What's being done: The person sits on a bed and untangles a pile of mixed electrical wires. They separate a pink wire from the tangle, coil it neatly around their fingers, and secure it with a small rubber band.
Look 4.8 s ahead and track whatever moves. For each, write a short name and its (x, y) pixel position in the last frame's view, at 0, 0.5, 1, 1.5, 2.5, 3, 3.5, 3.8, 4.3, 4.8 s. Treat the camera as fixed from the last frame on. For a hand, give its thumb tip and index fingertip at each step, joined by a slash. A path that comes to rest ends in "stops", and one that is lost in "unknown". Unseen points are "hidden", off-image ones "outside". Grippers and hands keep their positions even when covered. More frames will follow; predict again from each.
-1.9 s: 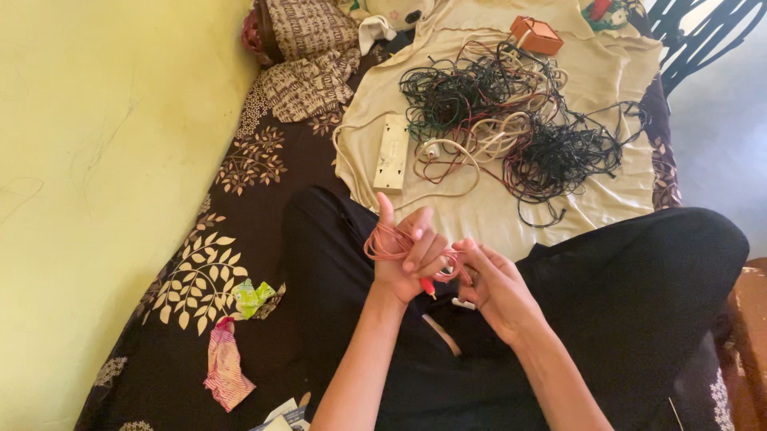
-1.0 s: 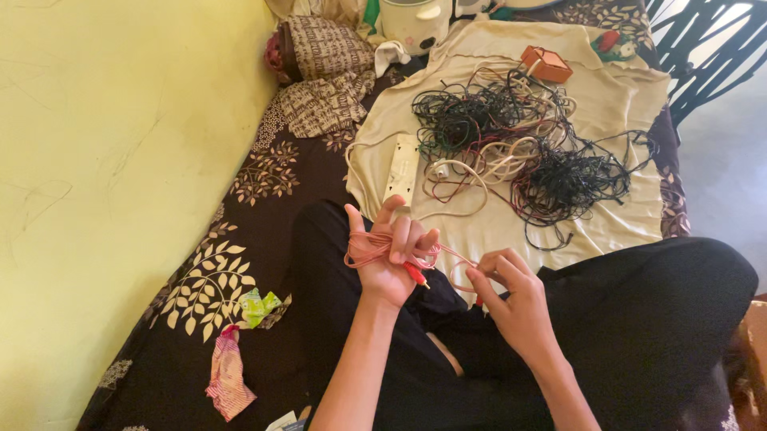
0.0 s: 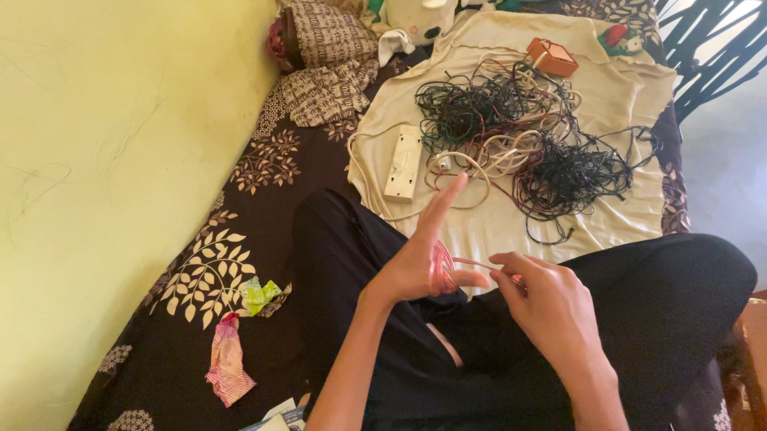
pink cable with red and white plugs: (442, 269) (454, 275) (440, 273) (429, 268) (446, 255) (458, 245) (472, 256) (463, 273) (437, 283) (378, 257)
brown and beige patterned cloth strip: (276, 302) (276, 302) (276, 302) (276, 302) (276, 302) (276, 302) (276, 302) (276, 302) (276, 302) (282, 280)
left hand: (488, 293)/(462, 175) (478, 289)/(487, 212) (469, 252)/(446, 185) (413, 230)/(456, 191) (445, 225)/(473, 223) (460, 235)/(467, 233) (480, 242)/(467, 216) (475, 259)/(472, 227) (405, 221)/(414, 238) (278, 220)/(283, 219)
right hand: (496, 276)/(493, 260) (488, 288)/(490, 287) (474, 319)/(460, 307) (462, 274)/(455, 254) (453, 271)/(460, 262) (470, 260)/(475, 248) (479, 254)/(465, 259) (464, 273)/(454, 286) (428, 263)/(425, 282) (381, 250)/(377, 269)

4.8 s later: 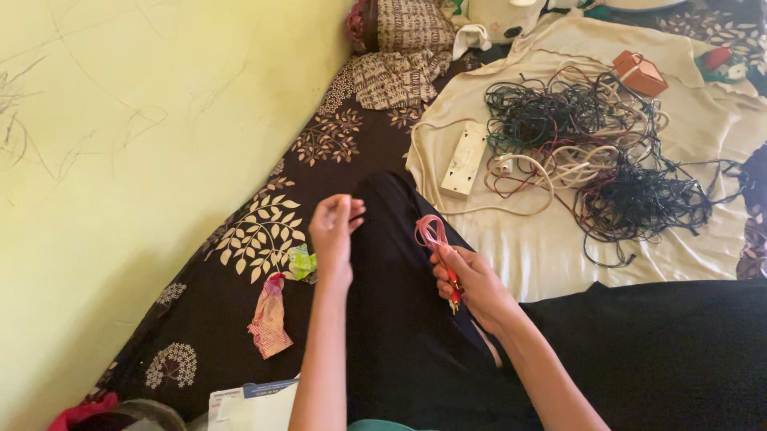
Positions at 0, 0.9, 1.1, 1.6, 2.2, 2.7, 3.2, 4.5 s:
pink cable with red and white plugs: (440, 253) (467, 262) (478, 264) (508, 273) (516, 261) (525, 259) (524, 285) (535, 272)
brown and beige patterned cloth strip: (343, 256) (359, 222) (408, 229) (519, 252) (520, 264) (518, 261) (530, 290) (540, 260)
left hand: (346, 198)/(350, 197) (350, 221)/(355, 219) (406, 218)/(411, 217) (507, 256)/(507, 248) (520, 273)/(525, 248) (502, 258)/(498, 264) (509, 271)/(522, 270) (541, 256)/(538, 252)
right hand: (444, 246)/(436, 264) (471, 253)/(460, 270) (484, 257)/(470, 271) (514, 261)/(500, 278) (528, 256)/(516, 277) (543, 250)/(524, 271) (540, 275)/(510, 276) (538, 274)/(540, 265)

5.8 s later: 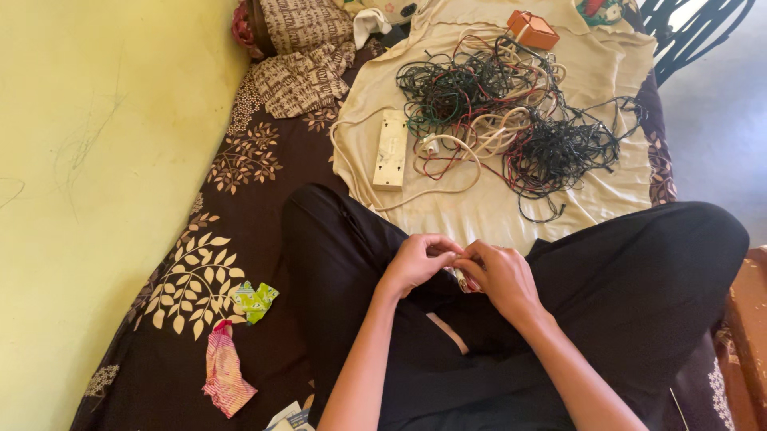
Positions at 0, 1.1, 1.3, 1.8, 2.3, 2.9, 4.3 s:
brown and beige patterned cloth strip: (458, 268) (459, 264) (459, 262) (460, 250) (469, 254) (460, 253) (469, 262)
right hand: (457, 262)/(465, 260) (464, 261)/(467, 257) (461, 263)/(466, 258) (465, 248)/(470, 242) (470, 245)/(476, 236) (463, 254)/(472, 245) (481, 262)/(478, 252)

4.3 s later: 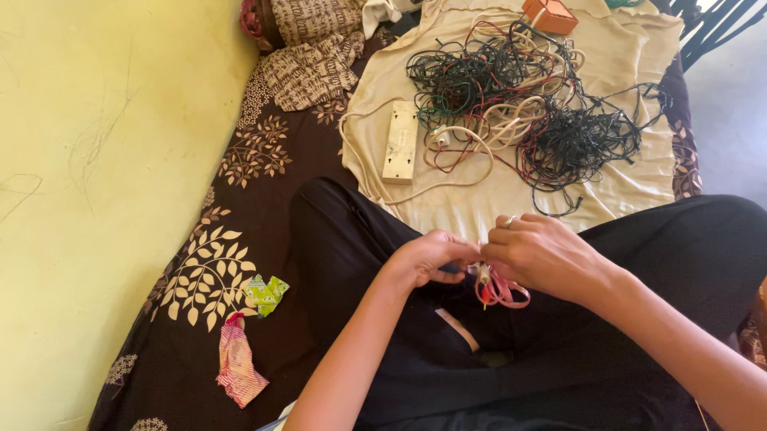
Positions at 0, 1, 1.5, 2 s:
pink cable with red and white plugs: (496, 287) (483, 243) (478, 243) (482, 250)
brown and beige patterned cloth strip: (482, 267) (481, 231) (481, 225) (483, 237)
left hand: (480, 253)/(479, 259) (488, 212)/(485, 214) (489, 208)/(482, 211) (480, 228)/(479, 232)
right hand: (495, 269)/(492, 257) (485, 231)/(495, 217) (485, 225)/(496, 223) (495, 236)/(497, 229)

